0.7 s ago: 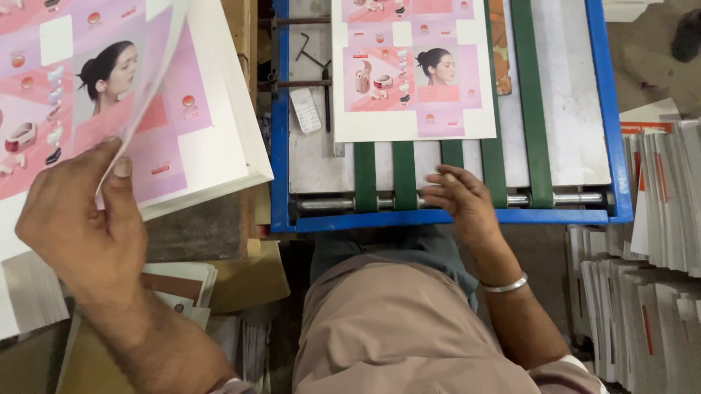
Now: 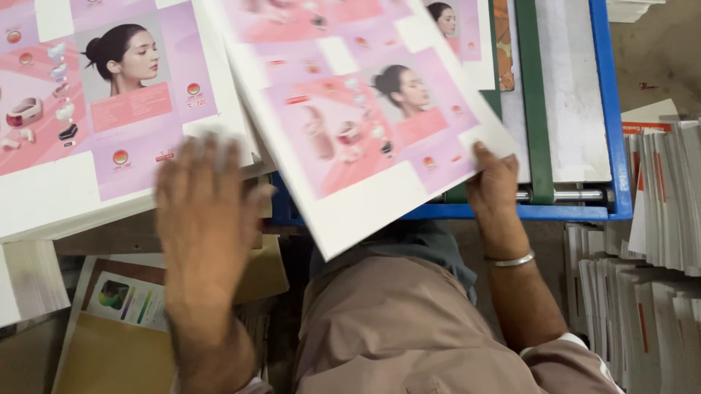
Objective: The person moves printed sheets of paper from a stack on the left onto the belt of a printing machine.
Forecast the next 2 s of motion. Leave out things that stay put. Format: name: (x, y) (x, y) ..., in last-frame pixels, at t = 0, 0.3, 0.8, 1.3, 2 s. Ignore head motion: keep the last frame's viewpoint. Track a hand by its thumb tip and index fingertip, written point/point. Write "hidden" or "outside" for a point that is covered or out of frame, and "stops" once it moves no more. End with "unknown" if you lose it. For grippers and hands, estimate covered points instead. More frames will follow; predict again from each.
pink printed sheet: (350, 71) (449, 79) (427, 132) (421, 124) (420, 86)
pink printed sheet: (99, 88) (99, 88) (77, 60) (129, 24) outside
left hand: (267, 188)/(231, 142) (212, 161)/(203, 140) (118, 126)/(102, 88) (192, 114)/(180, 75) (214, 130)/(196, 91)
right hand: (478, 144)/(482, 126) (522, 157)/(534, 145) (496, 224)/(499, 213) (493, 215)/(495, 206) (470, 208)/(464, 210)

